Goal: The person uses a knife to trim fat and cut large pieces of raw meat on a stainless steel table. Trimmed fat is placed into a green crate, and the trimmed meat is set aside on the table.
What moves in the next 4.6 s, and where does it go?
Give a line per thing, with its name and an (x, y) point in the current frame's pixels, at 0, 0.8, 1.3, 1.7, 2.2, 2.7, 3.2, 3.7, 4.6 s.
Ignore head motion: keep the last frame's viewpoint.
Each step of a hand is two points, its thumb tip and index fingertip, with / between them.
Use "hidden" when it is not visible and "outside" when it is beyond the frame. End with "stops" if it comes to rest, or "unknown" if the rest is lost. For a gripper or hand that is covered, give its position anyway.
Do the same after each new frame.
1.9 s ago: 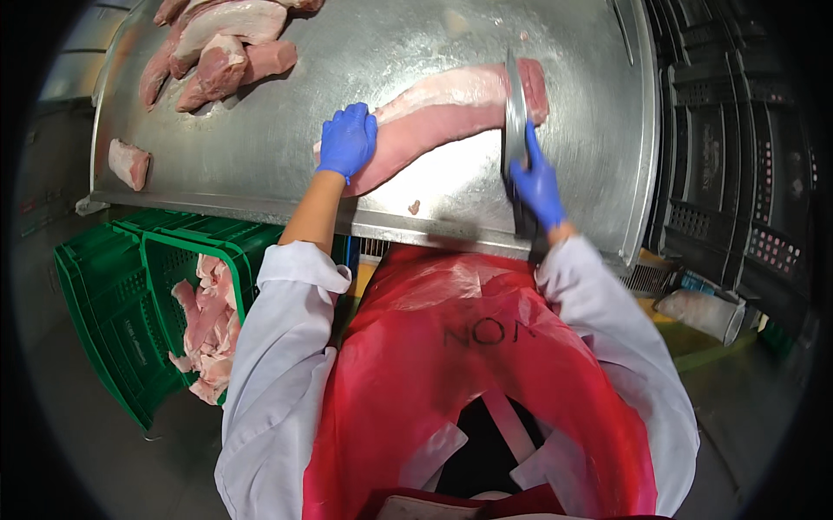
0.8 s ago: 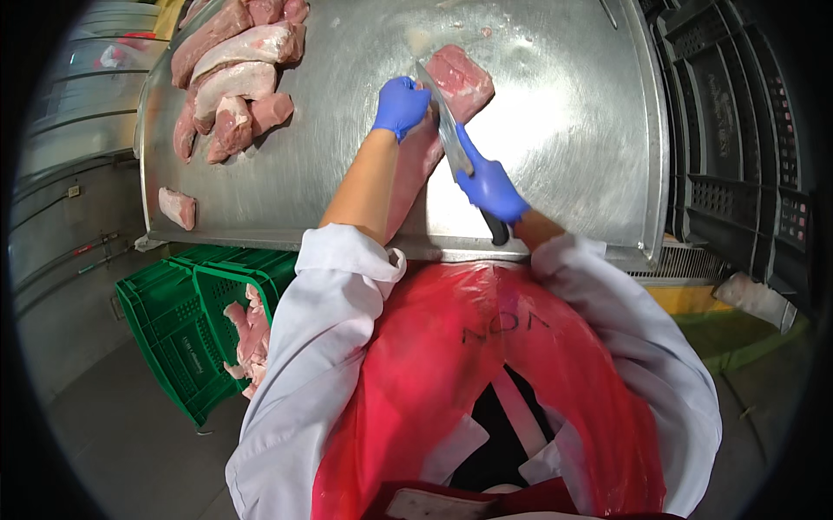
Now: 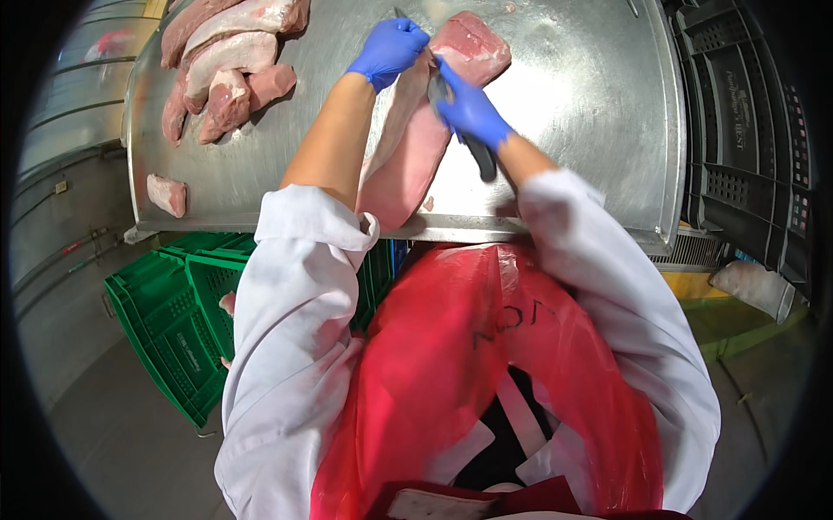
large knife with black handle: (441, 91) (434, 107) (502, 71) (453, 144) (421, 134) (404, 210) (372, 261) (461, 92) (455, 125)
long pink pork loin: (419, 127) (398, 146) (423, 121) (412, 133) (408, 130) (396, 138) (396, 138) (396, 138) (423, 117)
strip of pork fat: (397, 110) (368, 139) (379, 145) (375, 151) (367, 158) (317, 202) (210, 290) hidden hidden
left hand: (421, 37)/(419, 42) (371, 53)/(373, 59) (395, 118)/(385, 89) (377, 111)/(368, 98) (377, 108)/(371, 92) (304, 157)/(292, 144) (152, 373)/(139, 361) (249, 285)/(226, 278) (415, 66)/(408, 77)
right hand: (441, 110)/(440, 65) (430, 125)/(415, 90) (499, 96)/(506, 49) (460, 153)/(434, 114) (426, 148)/(403, 115) (416, 210)/(382, 181) (397, 255)/(353, 239) (475, 113)/(459, 69) (454, 127)/(447, 83)

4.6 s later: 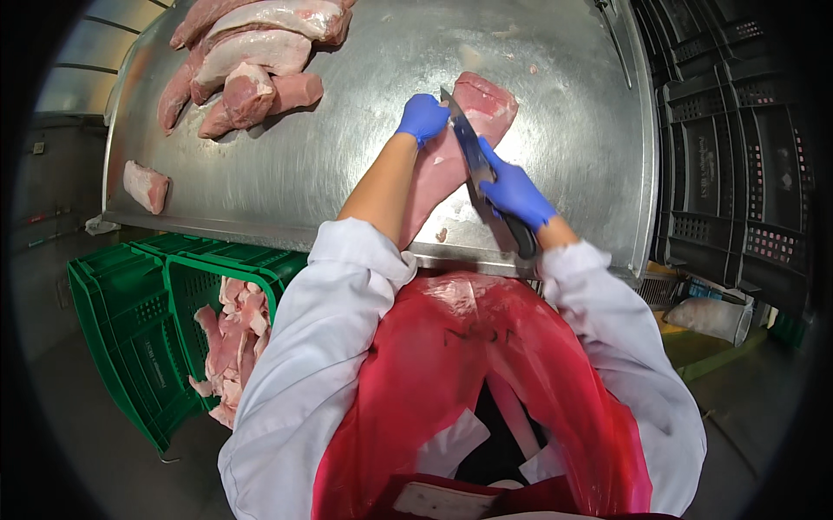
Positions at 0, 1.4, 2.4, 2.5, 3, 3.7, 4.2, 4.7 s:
large knife with black handle: (479, 166) (474, 203) (620, 268) (620, 278) (601, 226) (560, 186) (574, 223) (598, 221)
long pink pork loin: (445, 153) (460, 161) (471, 129) (453, 128) hidden hidden hidden hidden
cut half of pork loin: hidden (406, 190) hidden (802, 192) hidden hidden hidden hidden
short thick chunk of pork: (246, 96) (246, 96) (246, 96) (246, 96) (246, 96) (250, 91) (260, 81) (262, 94)
left hand: (446, 105)/(435, 114) (412, 194)/(394, 167) (477, 152)/(446, 105) (457, 152)/(426, 112) unknown
right hand: (479, 168)/(477, 127) (488, 221)/(471, 176) (611, 296)/(632, 267) (609, 305)/(631, 277) (598, 250)/(617, 218) (565, 226)/(576, 189) (572, 251)/(585, 224) (595, 255)/(611, 222)

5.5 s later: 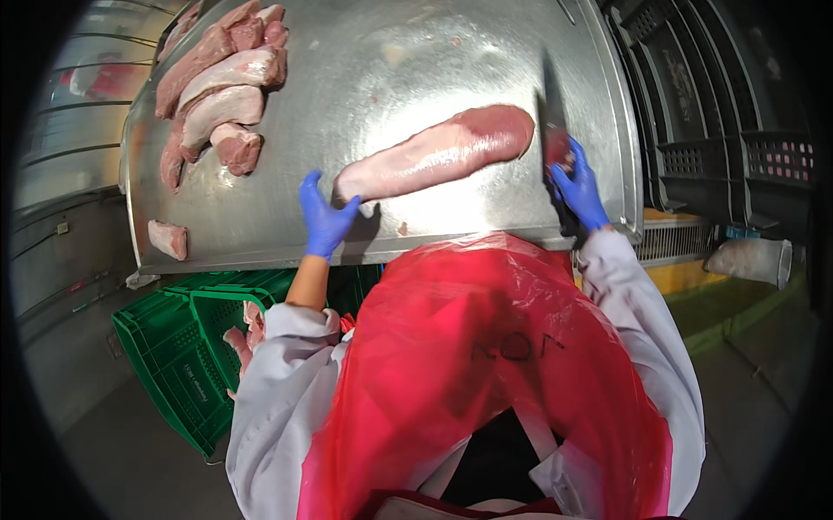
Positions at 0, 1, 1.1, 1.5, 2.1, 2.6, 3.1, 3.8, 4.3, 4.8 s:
large knife with black handle: (556, 140) (488, 137) (483, 160) (546, 147) (460, 141) (455, 210) (408, 149) (444, 141) (474, 135) (470, 185)
pork loin with dark rounded end: (436, 153) (440, 151) (436, 148) (431, 156) (437, 153) (447, 149) (409, 172) (382, 207) (382, 207) (406, 178)
strip of pork fat: hidden hidden hidden hidden hidden (403, 147) (391, 160) (298, 163) (231, 393) hidden
left hand: (360, 190)/(329, 164) (420, 150)/(409, 146) (417, 146)/(405, 144) (471, 141)/(457, 136) (451, 117)/(436, 126) (409, 104)/(411, 112) (435, 108)/(432, 116) (295, 195)/(300, 197) (187, 412)/(180, 419) (376, 198)/(373, 201)
right hand: (552, 166)/(564, 136) (489, 169)/(501, 128) (486, 193)/(496, 151) (543, 180)/(558, 138) (464, 165)/(460, 123) (454, 212)/(445, 167) (433, 215)/(431, 196) (370, 229)/(360, 205) (478, 152)/(468, 113) (470, 191)/(467, 147)

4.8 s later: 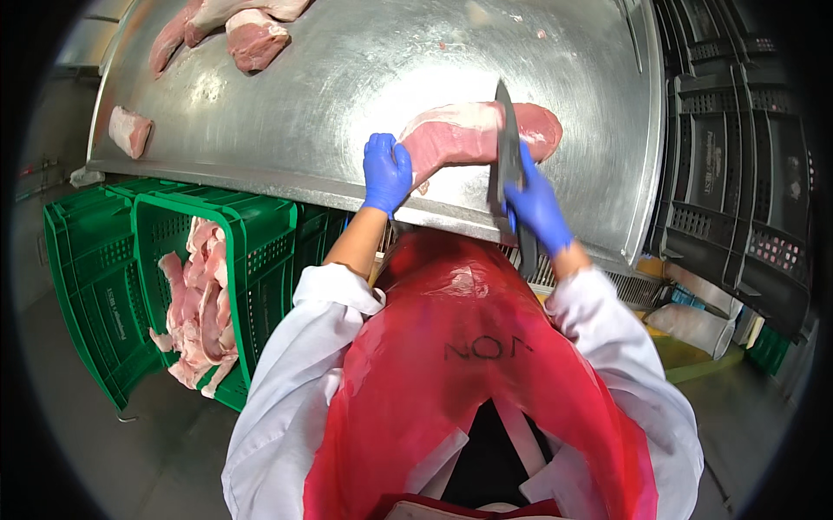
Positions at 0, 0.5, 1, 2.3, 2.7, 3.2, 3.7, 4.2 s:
large knife with black handle: (512, 169) (560, 141) (488, 148) (435, 193) (408, 254) (463, 121) (519, 222) (593, 222)
pork loin with dark rounded end: (469, 134) (482, 141) (476, 142) (449, 127) (451, 134) (451, 133) (494, 123) (494, 123)
strip of pork fat: hidden hidden hidden (387, 109) (202, 155) hidden hidden hidden
left hand: (401, 145)/(395, 147) (488, 130)/(464, 118) (475, 104)/(472, 111) (385, 56)/(384, 64) (117, 202)/(123, 175) (388, 164)/(364, 133) (404, 110)/(401, 92) (635, 71)/(638, 15)
right hand: (512, 175)/(522, 132) (559, 162)/(572, 120) (493, 153)/(502, 114) (445, 195)/(436, 147) (427, 239)/(396, 211) (474, 135)/(469, 92) (542, 248)/(530, 206) (584, 252)/(604, 215)

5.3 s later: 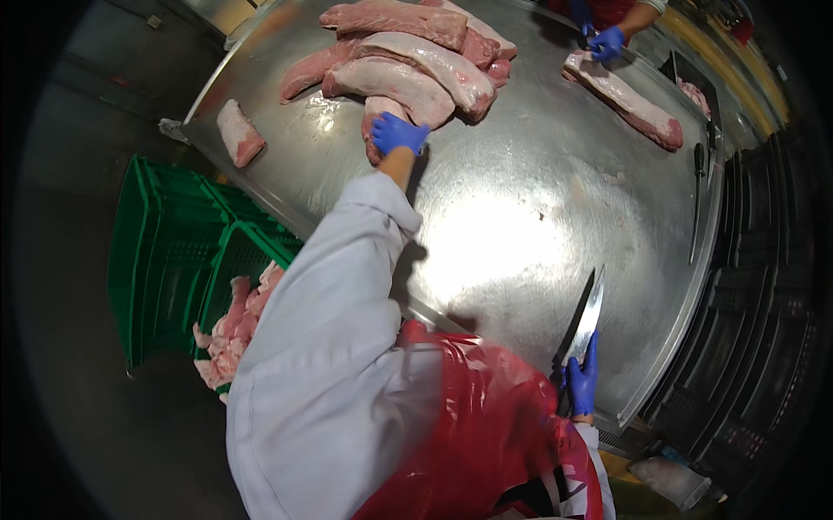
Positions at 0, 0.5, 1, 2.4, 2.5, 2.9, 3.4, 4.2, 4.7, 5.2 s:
large knife with black handle: (582, 335) (591, 332) (601, 365) (616, 251) (611, 254) (594, 265) (577, 224) (636, 296) (609, 295) (624, 284)
fat-covered pork loin: (429, 60) (430, 62) (521, 219) (529, 255) (528, 258) (527, 248) (508, 239) (572, 260) (570, 251) (561, 263)
left hand: (431, 128)/(388, 111) (457, 94)/(463, 78) (519, 283)/(539, 290) (484, 262)/(474, 230) (513, 279)/(519, 242) (518, 265)/(531, 227) (519, 277)/(490, 245) (552, 276)/(565, 241) (553, 260)/(564, 236) (536, 275)/(556, 251)
right hand: (573, 360)/(597, 330) (580, 362)/(604, 333) (582, 388)/(607, 371) (609, 254)/(635, 240) (604, 257)/(631, 243) (584, 275)/(609, 254) (583, 229)/(598, 201) (630, 293)/(656, 296) (608, 288)/(632, 294) (605, 290)/(634, 281)

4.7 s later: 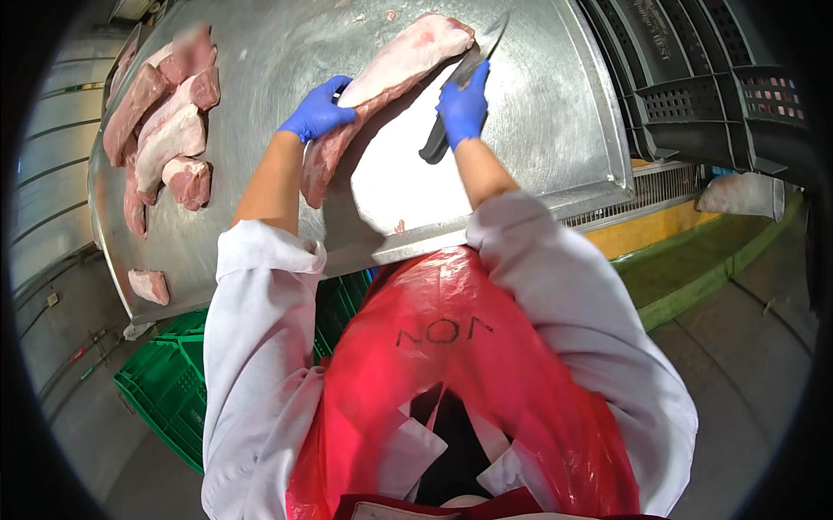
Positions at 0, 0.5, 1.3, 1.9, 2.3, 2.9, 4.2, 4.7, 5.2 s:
large knife with black handle: (463, 81) (456, 57) (458, 137) (572, 93) (454, 81) (451, 142) (348, 146) (326, 198) (299, 212)
fat-covered pork loin: (377, 88) (380, 106) (373, 114) (341, 120) (324, 126) (331, 131) (326, 123) stops
long strip of pork fat: hidden hidden hidden hidden hidden hidden (360, 88) (324, 114) (297, 143)
left hand: (355, 115)/(354, 87) (351, 144)/(355, 105) (342, 146)/(343, 105) (426, 88)/(419, 74) (393, 80)/(380, 82) (412, 64)/(398, 71) (448, 34)/(429, 31) (429, 32)/(410, 36) (409, 57)/(401, 65)
right hand: (452, 76)/(488, 56) (443, 81)/(467, 44) (455, 143)/(460, 99) (568, 125)/(586, 84) (454, 91)/(455, 45) (438, 145)/(426, 110) (348, 155)/(343, 137) (328, 215)/(318, 165) (296, 230)/(299, 183)

